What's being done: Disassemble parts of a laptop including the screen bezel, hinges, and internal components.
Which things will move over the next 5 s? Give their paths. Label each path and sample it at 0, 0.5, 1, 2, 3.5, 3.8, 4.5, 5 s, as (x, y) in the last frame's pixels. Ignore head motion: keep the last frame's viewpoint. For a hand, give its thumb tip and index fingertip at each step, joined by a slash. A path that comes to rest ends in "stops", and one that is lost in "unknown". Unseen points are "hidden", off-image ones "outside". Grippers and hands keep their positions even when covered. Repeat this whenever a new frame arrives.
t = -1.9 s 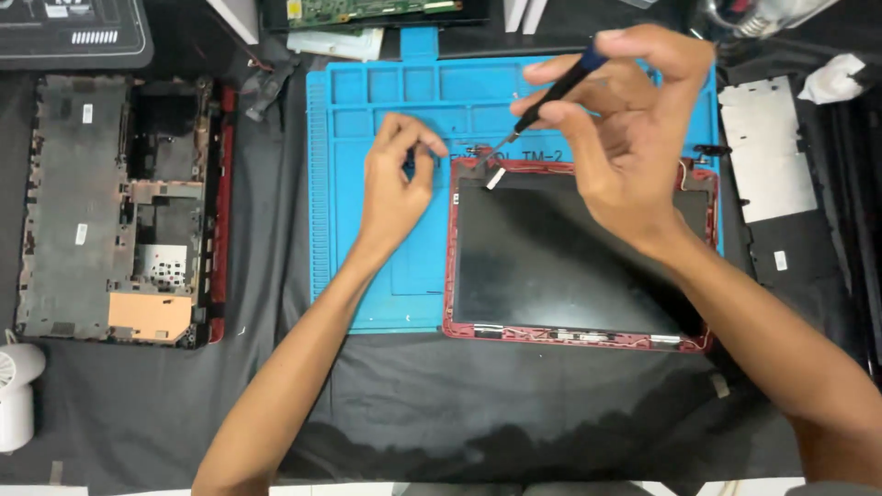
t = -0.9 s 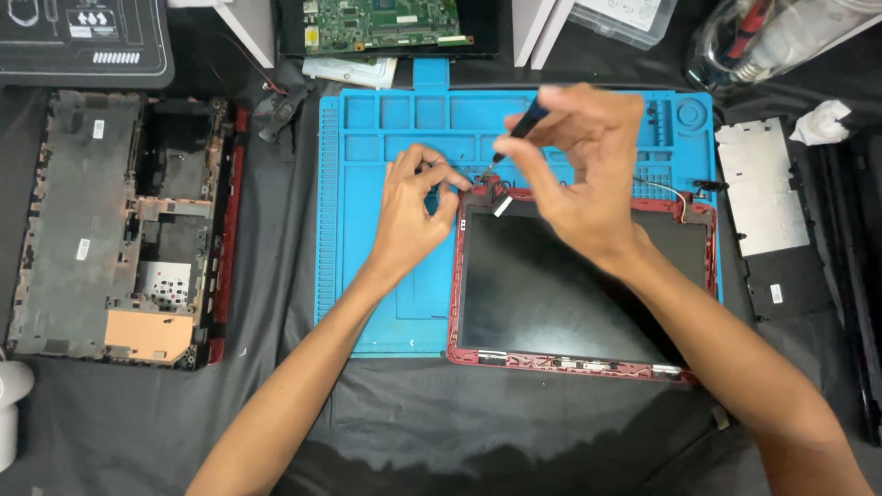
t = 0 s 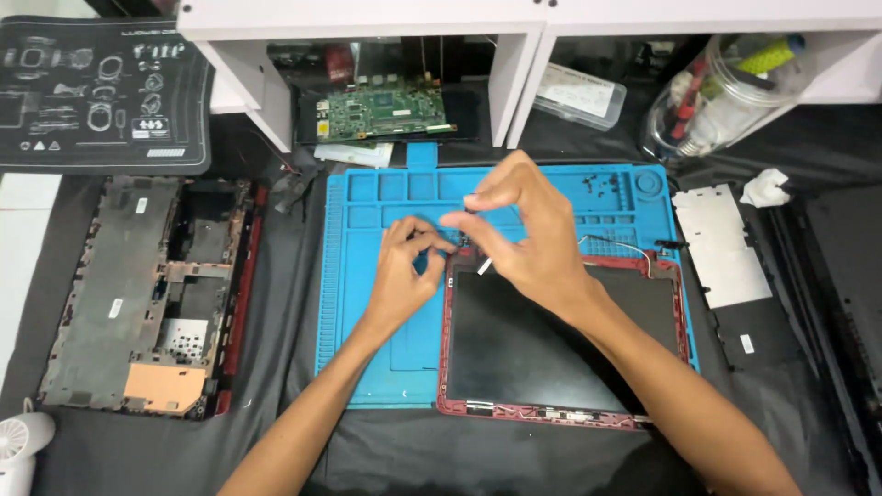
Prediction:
blue and black precision screwdriver: (466, 225) (462, 228) (466, 212) (467, 207) (610, 166) (713, 174) (731, 189) (753, 180)
left hand: (435, 255)/(449, 247) (435, 256)/(450, 249) (444, 258)/(448, 245) (450, 260)/(446, 250) (449, 255)/(447, 245) (448, 252)/(445, 245) (566, 209)/(564, 199) (605, 158)/(608, 157)
right hand: (459, 223)/(476, 202) (457, 219)/(474, 200) (454, 225)/(471, 195) (460, 209)/(480, 181) (614, 168)/(640, 98) (726, 172)/(741, 135) (738, 185)/(747, 152) (752, 181)/(767, 143)

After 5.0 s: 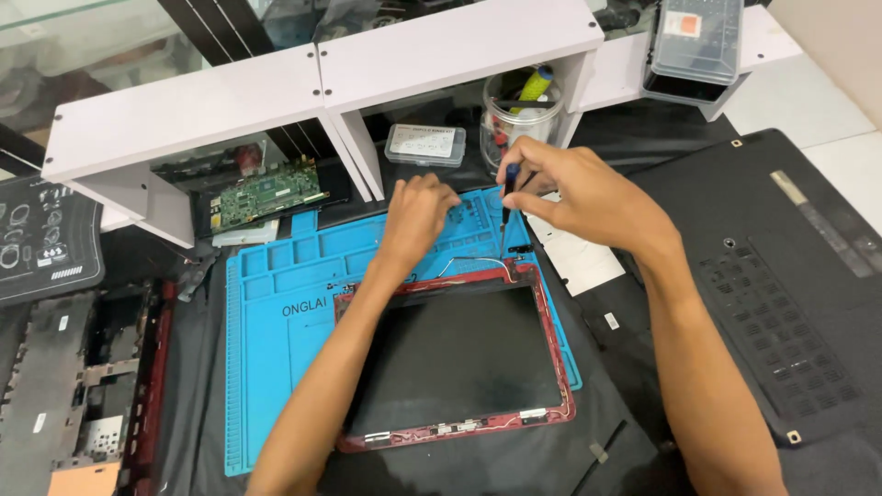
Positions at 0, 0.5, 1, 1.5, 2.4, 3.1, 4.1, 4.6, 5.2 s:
blue and black precision screwdriver: (507, 204) (513, 203) (508, 205) (508, 206) (505, 211) (505, 228) (513, 232) (515, 224) (519, 213)
left hand: (450, 205)/(453, 204) (493, 246)/(499, 231) (511, 246)/(508, 240) (510, 246)/(505, 243) (509, 246)/(506, 242) (518, 248)/(516, 239) (524, 264)/(527, 235) (524, 258)/(526, 225) (494, 275)/(492, 259)
right hand: (505, 205)/(506, 175) (520, 199)/(519, 182) (510, 207)/(510, 192) (511, 206)/(508, 191) (508, 210)/(507, 194) (511, 243)/(494, 226) (514, 259)/(503, 245) (515, 258)/(503, 243) (534, 214)/(518, 202)

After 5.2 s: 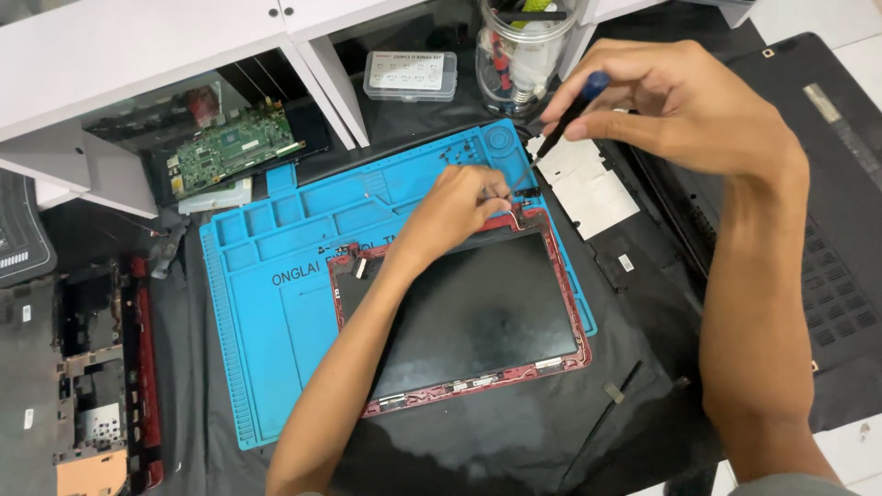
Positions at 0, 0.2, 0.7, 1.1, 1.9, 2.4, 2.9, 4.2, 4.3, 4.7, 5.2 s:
blue and black precision screwdriver: (555, 134) (573, 109) (586, 119) (548, 162) (471, 198) (477, 218) (469, 226) (301, 211) (255, 208) (175, 215) (188, 226)
small black metal hinge: (525, 194) (525, 194) (525, 194) (526, 195) (392, 219) (397, 235) (401, 228) (257, 210) (221, 220) hidden hidden
left hand: (507, 210)/(504, 193) (483, 181)/(481, 177) (442, 168)/(443, 153) (430, 208)/(423, 201) (371, 221)/(382, 221) (388, 241)/(395, 238) (400, 235)/(402, 238) (277, 195)/(273, 209) (214, 201)/(205, 208) (190, 248)/(177, 240) (187, 243)/(178, 244)
right hand: (575, 134)/(555, 119) (596, 100)/(585, 79) (549, 134)/(548, 119) (532, 192)/(533, 184) (424, 219)/(424, 200) (441, 246)/(436, 237) (423, 242)/(415, 207) (272, 240)/(259, 198) (237, 242)/(220, 202) (193, 242)/(167, 209) (184, 238)/(174, 221)

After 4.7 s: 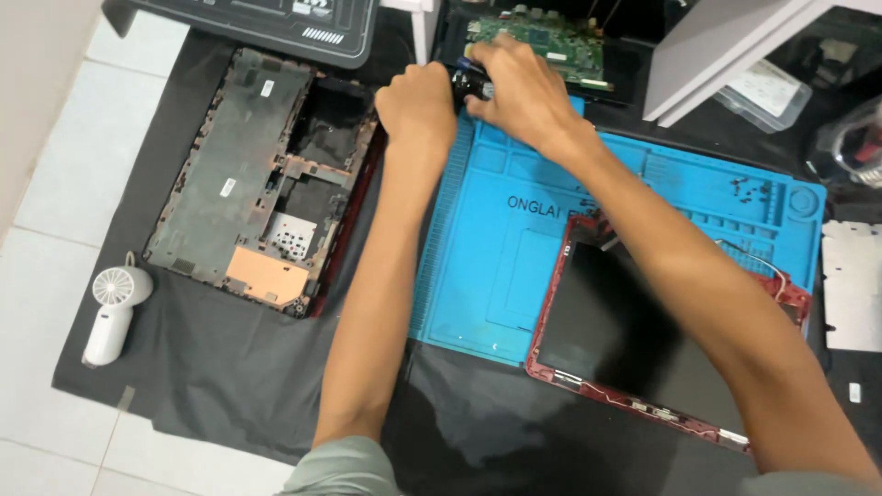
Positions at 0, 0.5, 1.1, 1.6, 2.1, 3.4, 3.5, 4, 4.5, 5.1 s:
blue and black precision screwdriver: (477, 69) (470, 85) (752, 102) (819, 205) (739, 196) (737, 190) (747, 185) (736, 193) (722, 188) (801, 184)
left hand: (438, 105)/(433, 91) (436, 98)/(427, 94) (437, 83)/(430, 83) (592, 199)/(607, 178) (584, 215)/(603, 189) (693, 218)/(705, 168) (692, 211)/(698, 180) (681, 220)/(681, 188) (666, 223)/(671, 179) (596, 227)/(622, 203)
right hand: (471, 105)/(474, 58) (458, 94)/(462, 73) (705, 116)/(700, 79) (792, 195)/outside (720, 194)/(798, 175) (728, 167)/(765, 152) (742, 169)/(776, 150) (719, 182)/(762, 159) (689, 194)/(739, 159) (770, 160)/(867, 111)

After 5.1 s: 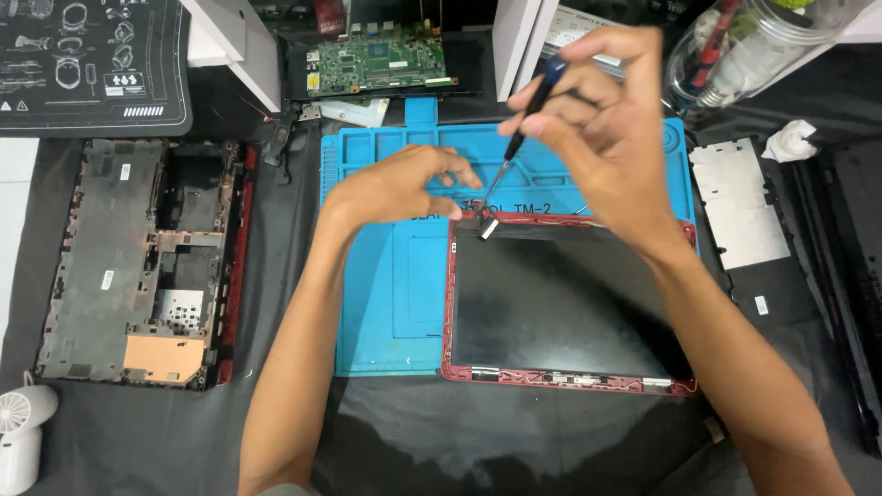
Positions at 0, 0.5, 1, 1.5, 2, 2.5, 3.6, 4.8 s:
blue and black precision screwdriver: (518, 139) (630, 185) (711, 218) (725, 214) (730, 230) (726, 237) stops
small black metal hinge: (470, 207) (470, 207) (470, 207) (470, 207) (483, 209) (496, 180) (552, 185) (520, 200)
left hand: (458, 216)/(476, 187) (516, 197)/(510, 191) (564, 192)/(549, 189) (599, 147)/(623, 125) (486, 217)/(473, 182) (482, 172)/(479, 164) (543, 214)/(552, 179) (504, 207)/(489, 192)
right hand: (531, 120)/(580, 57) (754, 26)/outside (706, 218)/(702, 190) (720, 213)/(727, 182) (721, 216)/(734, 184) (663, 196)/(662, 179) (564, 197)/(558, 192) (537, 207)/(538, 189)

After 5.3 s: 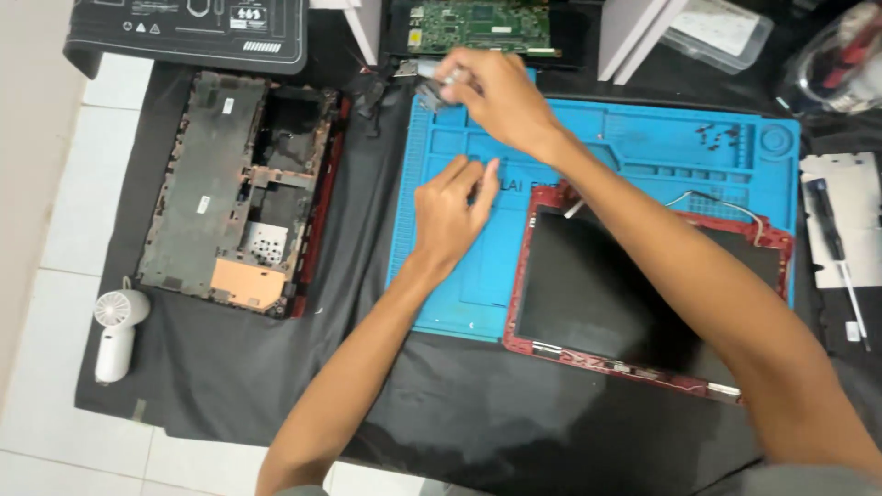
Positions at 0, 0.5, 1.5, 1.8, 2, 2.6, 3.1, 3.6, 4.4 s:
small black metal hinge: (433, 94) hidden hidden hidden hidden hidden hidden (364, 104) hidden
black cover panel with silver foil: (849, 259) (849, 259) (848, 232) (827, 230) (792, 228) (714, 262) (478, 212) (203, 184) (429, 168)
left hand: (497, 168)/(482, 187) (502, 168)/(488, 185) (859, 216)/(847, 204) (875, 209)/(870, 211) (839, 208)/(833, 195) (715, 217)/(720, 196) (421, 220)/(422, 202) (443, 218)/(432, 208) (302, 217)/(287, 198)
right hand: (448, 95)/(444, 77) (664, 141)/(682, 109) (868, 251)/outside outside outside (814, 280)/(838, 261) (504, 199)/(485, 166) (212, 230)/(194, 202) (448, 160)/(426, 119)

